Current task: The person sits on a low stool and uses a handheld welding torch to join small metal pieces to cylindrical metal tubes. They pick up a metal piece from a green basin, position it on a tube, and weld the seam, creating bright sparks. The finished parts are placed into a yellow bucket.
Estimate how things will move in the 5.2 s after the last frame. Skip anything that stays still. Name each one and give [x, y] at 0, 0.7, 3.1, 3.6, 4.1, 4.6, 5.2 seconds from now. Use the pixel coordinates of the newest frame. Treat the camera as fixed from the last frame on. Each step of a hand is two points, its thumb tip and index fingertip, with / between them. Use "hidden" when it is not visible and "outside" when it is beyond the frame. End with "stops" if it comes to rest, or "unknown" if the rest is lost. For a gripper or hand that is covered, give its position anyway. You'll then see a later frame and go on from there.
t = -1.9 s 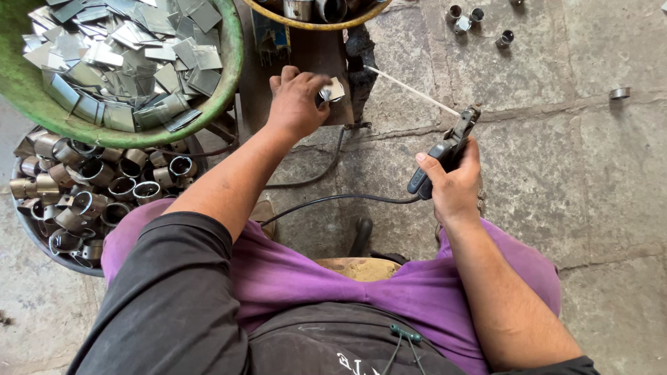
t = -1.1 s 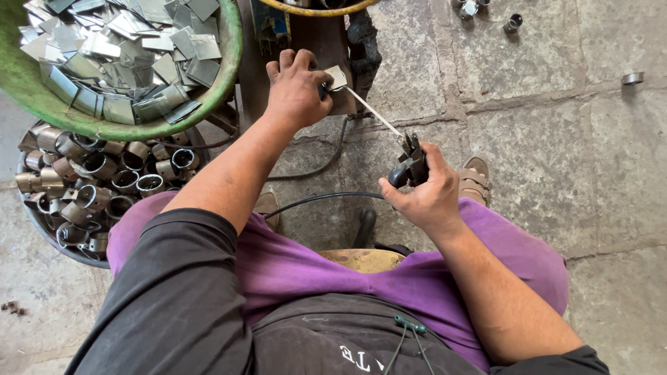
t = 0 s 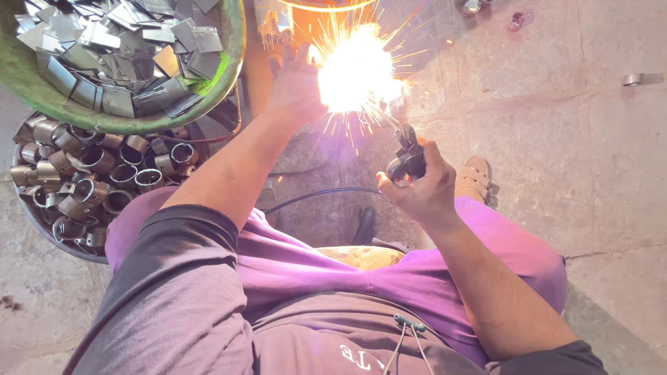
black welding electrode holder with rod: [407, 157] [423, 151] [422, 151] [415, 157] [414, 154] [438, 154] [473, 155]
left hand: [321, 96]/[316, 63] [325, 99]/[329, 81] unknown
right hand: [381, 175]/[403, 149] [388, 164]/[422, 143] [387, 159]/[424, 143] [385, 166]/[417, 145] [383, 166]/[412, 148] [405, 155]/[435, 135] [450, 147]/[473, 137]

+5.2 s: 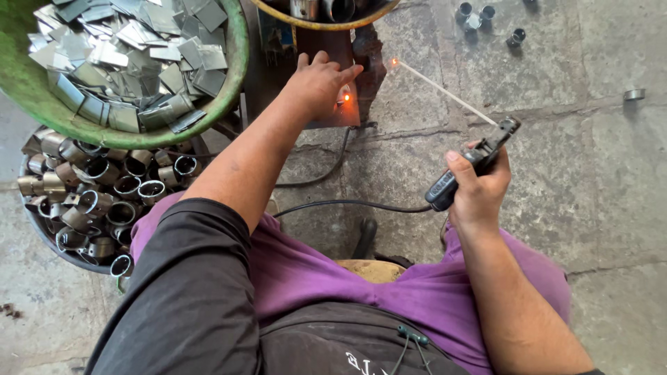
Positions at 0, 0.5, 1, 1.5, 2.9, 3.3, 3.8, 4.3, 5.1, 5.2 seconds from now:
black welding electrode holder with rod: [474, 164] [513, 171] [524, 164] [507, 159] [469, 157] [463, 160] [454, 161] [449, 162] stops
small square metal plate: [342, 94] [365, 132] [420, 95] [485, 51] stops
short steel tube: [340, 100] [362, 137] [419, 99] [485, 53] stops
short steel tube: hidden hidden hidden [351, 55] [348, 95] stops
small square metal plate: hidden hidden hidden hidden [341, 74] [349, 93] stops
left hand: [333, 99]/[360, 65] [351, 144]/[381, 117] [324, 17]/[316, 2] [346, 77]/[344, 74] [335, 92]/[331, 67] [344, 108]/[340, 85] [345, 103]/[338, 94] stops
right hand: [452, 155]/[474, 147] [513, 153]/[521, 147] [534, 143]/[535, 140] [506, 141]/[509, 138] [455, 146]/[472, 139] [444, 153]/[463, 145] [427, 161]/[451, 152] [420, 164]/[446, 155] stops

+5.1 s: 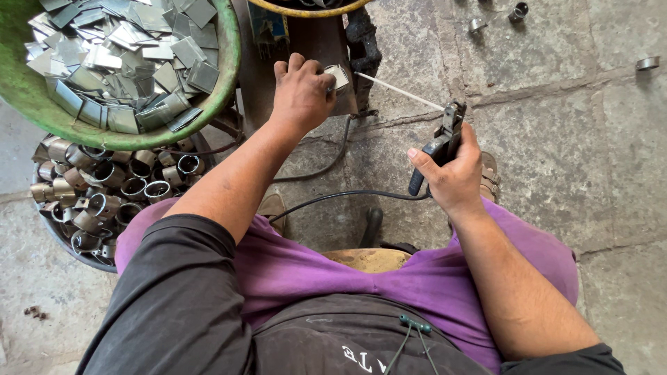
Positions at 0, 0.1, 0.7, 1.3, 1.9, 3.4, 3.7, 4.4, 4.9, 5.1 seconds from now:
black welding electrode holder with rod: [440, 146] [440, 146] [427, 153] [438, 150] [440, 149] [425, 154] [420, 157] [412, 158] stops
left hand: [329, 94]/[328, 89] [329, 93]/[328, 88] [331, 94]/[328, 87] [318, 63]/[319, 60] [325, 82]/[317, 77] [330, 96]/[326, 89] [329, 97]/[325, 91] [331, 107]/[325, 92] stops
right hand: [410, 151]/[439, 141] [410, 151]/[440, 141] [395, 161]/[428, 149] [405, 154]/[441, 144] [409, 154]/[441, 147] [393, 162]/[426, 145] [388, 165]/[422, 148] [383, 167]/[414, 149] stops

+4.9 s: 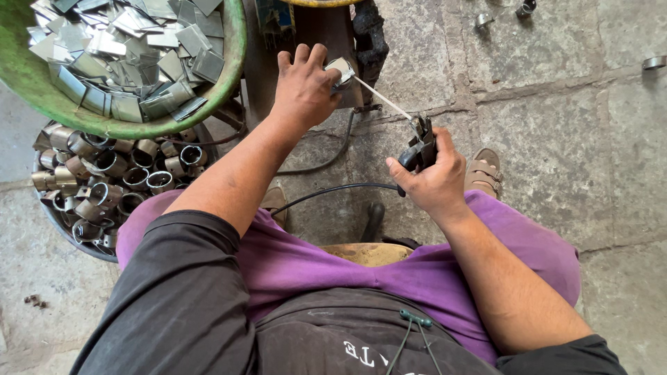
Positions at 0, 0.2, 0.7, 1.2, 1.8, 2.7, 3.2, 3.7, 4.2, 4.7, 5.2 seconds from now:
black welding electrode holder with rod: [419, 151] [419, 151] [418, 149] [421, 147] [427, 141] [407, 145] [403, 145] [473, 131] [484, 129] [525, 129] [547, 128]
small square metal plate: [340, 70] [340, 70] hidden hidden [336, 67] hidden hidden [350, 65] [348, 63] [353, 66] hidden
left hand: [336, 98]/[333, 81] [336, 98]/[333, 81] [336, 95]/[332, 84] [314, 98]/[314, 82] [336, 99]/[334, 82] unknown
right hand: [389, 160]/[419, 142] [389, 160]/[419, 141] [387, 160]/[418, 146] [392, 159]/[417, 147] [396, 150]/[428, 133] [376, 156]/[403, 135] [376, 159]/[400, 142] [474, 110]/[480, 108] [483, 108]/[489, 105] [555, 103]/[539, 111] [591, 106]/[556, 111]

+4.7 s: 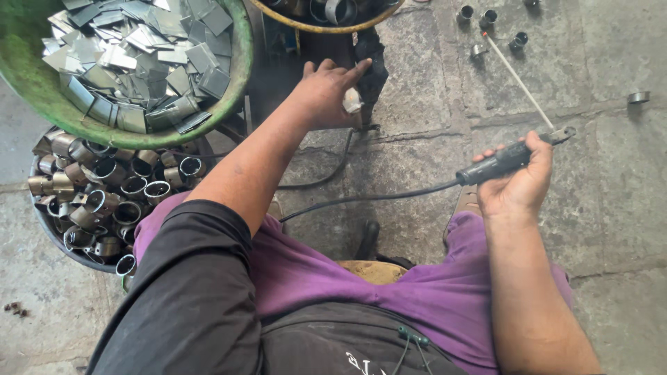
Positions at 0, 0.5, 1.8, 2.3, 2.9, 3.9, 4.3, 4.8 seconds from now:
black welding electrode holder with rod: [511, 158] [530, 159] [452, 105] [442, 114] [443, 118] [439, 121] [436, 128] [426, 132]
short steel tube: [350, 104] hidden outside outside outside outside hidden hidden
small square metal plate: [352, 99] hidden outside outside outside outside hidden hidden
short steel tube: hidden outside [297, 61] [337, 85] [334, 90] stops
left hand: [351, 121]/[370, 60] [364, 18]/outside [301, 71]/[289, 52] [332, 82]/[326, 70] [309, 94]/[308, 71] [325, 93]/[315, 70] [334, 100]/[326, 75] [334, 101]/[326, 81]
right hand: [536, 136]/[522, 143] [567, 139]/[537, 143] [421, 118]/[454, 98] [413, 128]/[445, 107] [414, 131]/[444, 109] [411, 133]/[441, 113] [402, 139]/[438, 124] [395, 148]/[428, 124]

